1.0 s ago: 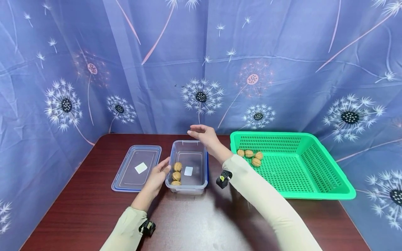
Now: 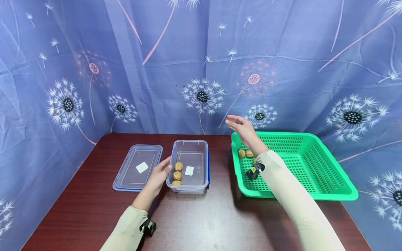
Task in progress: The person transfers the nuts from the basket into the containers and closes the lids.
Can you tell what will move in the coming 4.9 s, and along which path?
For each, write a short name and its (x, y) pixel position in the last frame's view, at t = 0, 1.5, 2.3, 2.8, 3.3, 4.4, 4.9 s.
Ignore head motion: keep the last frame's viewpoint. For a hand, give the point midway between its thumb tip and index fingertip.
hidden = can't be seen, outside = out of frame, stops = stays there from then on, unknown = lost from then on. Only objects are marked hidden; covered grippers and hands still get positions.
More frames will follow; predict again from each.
brown walnut: (260, 156) (260, 156) (260, 156) (260, 157) (259, 154) (247, 143) (239, 138)
right hand: (229, 118) (257, 139) (261, 152) (262, 154) (262, 152) (252, 141) (244, 137)

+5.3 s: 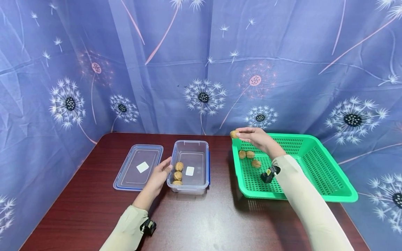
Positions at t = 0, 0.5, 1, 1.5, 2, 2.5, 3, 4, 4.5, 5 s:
brown walnut: (234, 135) (224, 128) (210, 128) (198, 134) (189, 144) (185, 152) (182, 156) stops
right hand: (239, 132) (229, 126) (215, 126) (203, 132) (193, 142) (188, 150) (185, 154) (184, 157) (186, 155) (187, 147)

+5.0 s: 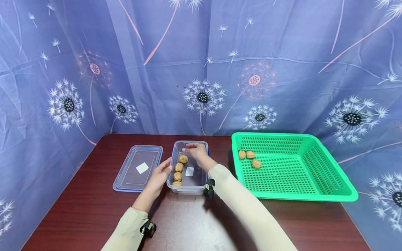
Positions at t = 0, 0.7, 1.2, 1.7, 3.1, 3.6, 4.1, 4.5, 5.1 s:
right hand: (186, 147) (192, 131) (206, 121) (225, 116) (252, 133) (252, 146) (253, 154) (253, 155) (254, 150)

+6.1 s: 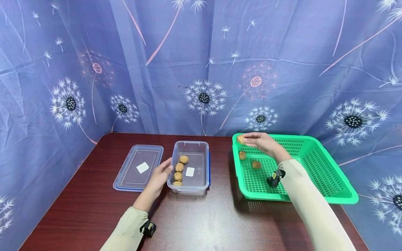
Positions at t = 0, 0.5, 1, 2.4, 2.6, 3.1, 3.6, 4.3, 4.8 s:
brown walnut: (241, 139) (232, 133) (216, 132) (187, 154) (185, 157) (184, 162) (184, 162) (186, 163) (187, 165)
right hand: (245, 138) (237, 132) (221, 130) (190, 154) (189, 157) (187, 161) stops

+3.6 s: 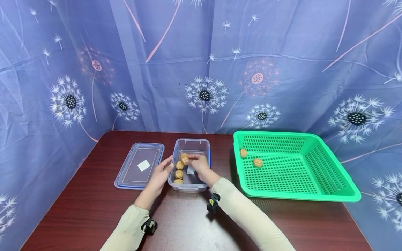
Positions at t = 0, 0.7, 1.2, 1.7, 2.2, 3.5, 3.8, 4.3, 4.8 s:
right hand: (188, 159) (190, 160) (190, 159) (188, 149) (191, 134) (230, 115) (239, 117) (251, 124) (259, 132)

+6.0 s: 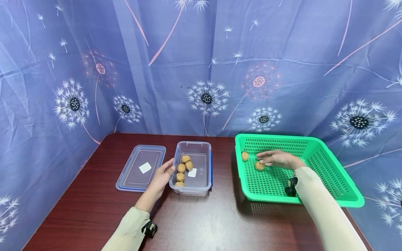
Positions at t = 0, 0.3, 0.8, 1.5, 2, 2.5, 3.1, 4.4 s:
brown walnut: (260, 166) (259, 166) (260, 165) (257, 155) (251, 146) (244, 139) (231, 135) (192, 152)
right hand: (261, 159) (261, 163) (261, 163) (259, 154) (254, 143) (247, 136) (234, 133) (195, 149)

